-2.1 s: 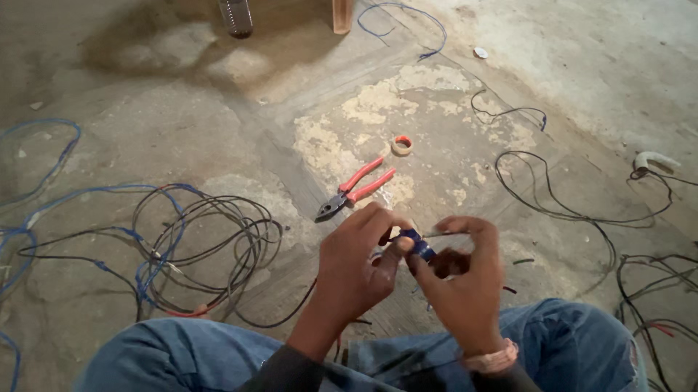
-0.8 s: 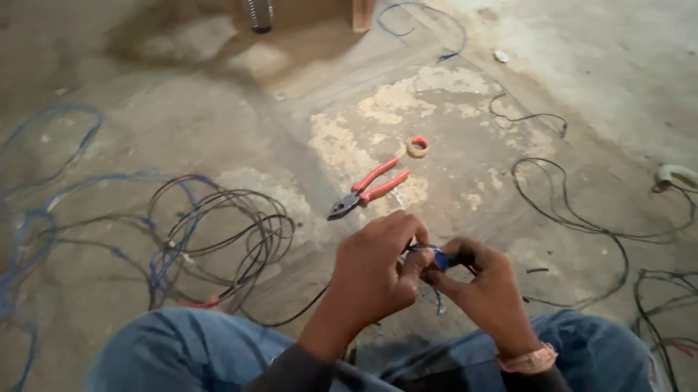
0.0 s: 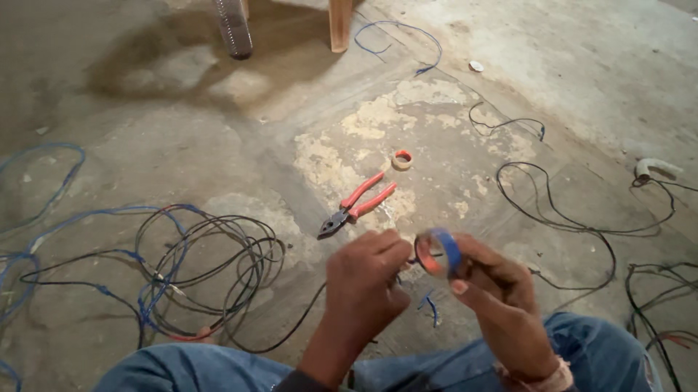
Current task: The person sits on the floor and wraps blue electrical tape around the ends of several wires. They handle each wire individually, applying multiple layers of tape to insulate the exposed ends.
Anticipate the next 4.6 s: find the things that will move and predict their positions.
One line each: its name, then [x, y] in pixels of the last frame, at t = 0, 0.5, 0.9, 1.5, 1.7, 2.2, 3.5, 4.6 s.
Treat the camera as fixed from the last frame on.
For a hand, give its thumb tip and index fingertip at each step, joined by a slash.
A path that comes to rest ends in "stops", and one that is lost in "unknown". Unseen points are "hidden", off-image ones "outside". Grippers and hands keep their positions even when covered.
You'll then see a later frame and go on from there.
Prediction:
blue electrical tape roll: [437, 252] [429, 258] [407, 271] [405, 258] [402, 266] [397, 246] [433, 244] [416, 272]
black wire with taped joint: [416, 260] [411, 246] [394, 257] [409, 275] [405, 274] [403, 250] [417, 264] [415, 265]
left hand: [392, 276]/[398, 266] [401, 249]/[398, 251] [379, 261]/[373, 265] [396, 285]/[396, 269] [407, 281]/[396, 265] [389, 246]/[380, 245] [392, 274]/[402, 267] [399, 296]/[403, 272]
right hand: [456, 282]/[450, 248] [438, 265]/[464, 242] [400, 282]/[416, 281] [405, 287]/[413, 263] [405, 281]/[404, 283] [417, 260]/[433, 256] [438, 277]/[428, 246] [440, 278]/[419, 253]

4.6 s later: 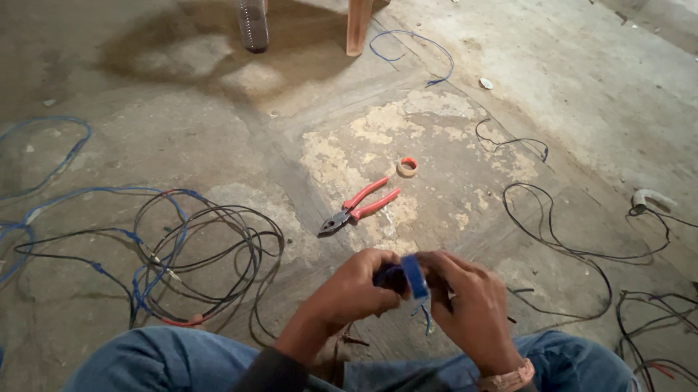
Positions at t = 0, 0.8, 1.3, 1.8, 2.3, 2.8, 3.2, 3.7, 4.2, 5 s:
blue electrical tape roll: [413, 278] [382, 241] [407, 299] [390, 245] [385, 299] [393, 244] [398, 305] [417, 256] [398, 270] [409, 255]
black wire with taped joint: [412, 271] [400, 268] [411, 269] [409, 270] [399, 282] [407, 270] [406, 280] [420, 266] [410, 285] [414, 280]
left hand: [394, 300]/[400, 278] [401, 242]/[379, 260] [407, 262]/[406, 266] [416, 249]/[410, 269] [402, 265]/[396, 266] [409, 247]/[403, 277] [397, 264]/[394, 262] [432, 272]/[419, 263] [406, 267]/[401, 266] [415, 264]/[410, 291]
right hand: [437, 286]/[418, 259] [412, 271]/[417, 274] [426, 272]/[424, 259] [419, 271]/[421, 271] [417, 289]/[413, 278] [418, 270]/[420, 272] [419, 284]/[421, 278] [426, 276]/[417, 267] [420, 288]/[420, 281] [422, 285]/[416, 276]

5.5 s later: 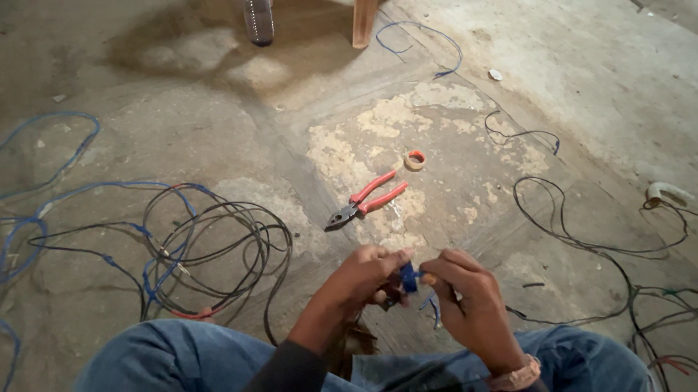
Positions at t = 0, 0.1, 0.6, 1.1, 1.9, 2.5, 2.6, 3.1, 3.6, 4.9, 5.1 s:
blue electrical tape roll: [408, 277] [416, 290] [411, 243] [417, 294] [418, 270] [410, 259] [416, 272] [411, 275] [416, 261] [426, 269] [436, 261]
black wire with taped joint: [416, 274] [415, 270] [422, 263] [409, 273] [403, 264] [419, 266] [413, 264] [412, 253] [412, 264] [421, 256] [426, 246]
left hand: [406, 251]/[403, 270] [407, 260]/[409, 264] [416, 225]/[409, 266] [409, 267]/[401, 270] [402, 259]/[398, 263] [406, 263]/[403, 263] [401, 258]/[394, 254] [395, 252]/[391, 253] [395, 270]/[402, 266] [402, 255]/[395, 249] [411, 253]/[410, 252]
right hand: [432, 277]/[424, 268] [434, 274]/[427, 268] [443, 270]/[435, 262] [426, 274]/[420, 270] [421, 269]/[421, 267] [412, 288]/[416, 262] [403, 283]/[410, 272] [412, 267]/[407, 271] [420, 289]/[422, 253] [422, 274]/[436, 259] [448, 264]/[476, 259]

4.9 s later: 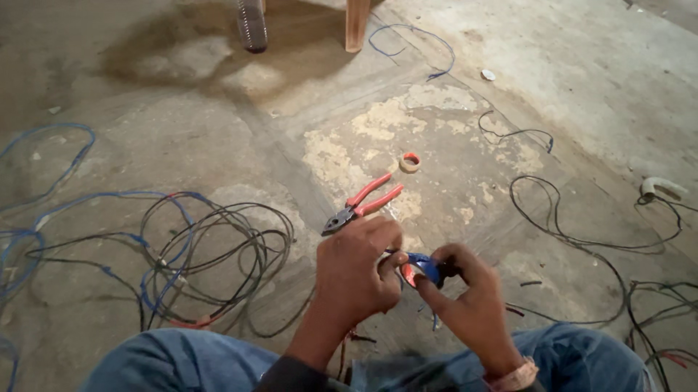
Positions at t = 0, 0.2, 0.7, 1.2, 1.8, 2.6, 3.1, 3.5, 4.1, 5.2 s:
blue electrical tape roll: [421, 271] [429, 262] [419, 284] [395, 278] [400, 244] [414, 265] [406, 266] [423, 278] [416, 290] [399, 253]
black wire with taped joint: [414, 258] [419, 248] [414, 262] [398, 269] [405, 255] [415, 275] [396, 248] [406, 261] [420, 274] [417, 272]
left hand: [395, 258]/[388, 253] [405, 255]/[404, 255] [400, 260]/[390, 260] [382, 272]/[376, 269] [392, 261]/[386, 260] [413, 285]/[400, 278] [388, 252]/[384, 252] [385, 265]/[390, 260] [407, 274]/[406, 272] [417, 258]/[405, 274]
right hand: [416, 276]/[431, 260] [441, 265]/[469, 260] [426, 279]/[420, 280] [394, 303]/[400, 275] [410, 269]/[419, 253] [430, 272]/[415, 269] [427, 263]/[435, 270] [432, 278]/[418, 272] [426, 281]/[420, 275] [428, 276]/[427, 274]

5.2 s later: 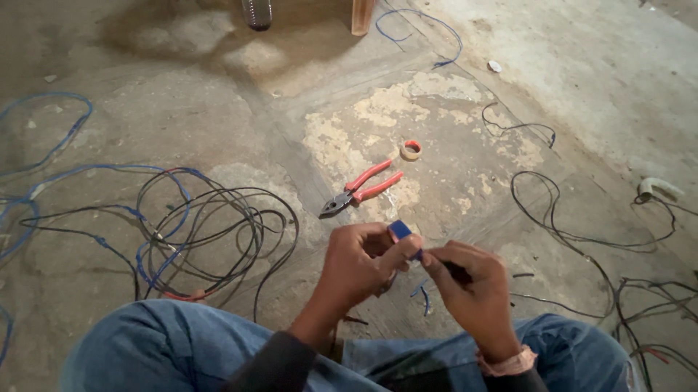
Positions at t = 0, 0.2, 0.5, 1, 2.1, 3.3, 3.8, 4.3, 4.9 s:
blue electrical tape roll: [401, 235] [393, 237] [406, 285] [413, 239] [401, 232] [423, 278] [432, 262] [405, 283] [425, 283]
black wire with taped joint: [418, 255] [410, 260] [411, 267] [423, 262] [417, 259] [422, 256] [436, 265] [415, 276] [424, 262]
left hand: [419, 240]/[406, 257] [408, 235]/[398, 263] [406, 259]/[400, 268] [418, 250]/[419, 250] [412, 230]/[410, 260] [436, 319]/[426, 269] [458, 294]/[433, 257] [417, 250]/[407, 281] [445, 323]/[425, 253]
right hand: [428, 260]/[427, 258] [422, 265]/[423, 262] [429, 271]/[429, 260] [431, 259]/[426, 257] [431, 263]/[429, 268] [444, 257]/[436, 244] [444, 269]/[435, 244] [426, 279]/[423, 269] [439, 265]/[435, 256]

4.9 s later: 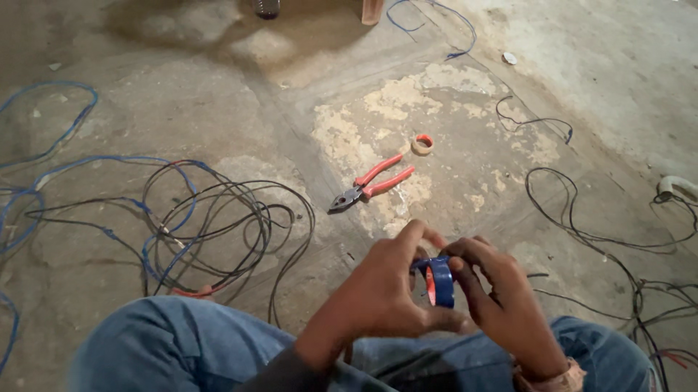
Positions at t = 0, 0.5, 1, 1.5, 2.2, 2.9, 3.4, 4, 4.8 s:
blue electrical tape roll: [438, 283] [433, 237] [421, 302] [440, 255] [435, 277] [424, 228] [440, 252] [438, 290] [428, 282]
black wire with taped joint: [436, 260] [447, 255] [428, 276] [451, 262] [443, 267] [448, 258] [460, 254] [441, 261] [433, 265]
left hand: [460, 325]/[438, 252] [462, 246]/[436, 252] [419, 256]/[399, 247] [429, 237]/[430, 251] [426, 252]/[427, 245] [439, 233]/[429, 244] [450, 261]/[455, 220] [431, 231]/[406, 285] [427, 228]/[392, 275]
right hand: [451, 263]/[447, 254] [456, 257]/[453, 246] [439, 276]/[446, 279] [454, 263]/[457, 265] [451, 262]/[459, 266] [467, 260]/[476, 263] [478, 250]/[476, 259] [456, 260]/[458, 263] [443, 261]/[445, 263]

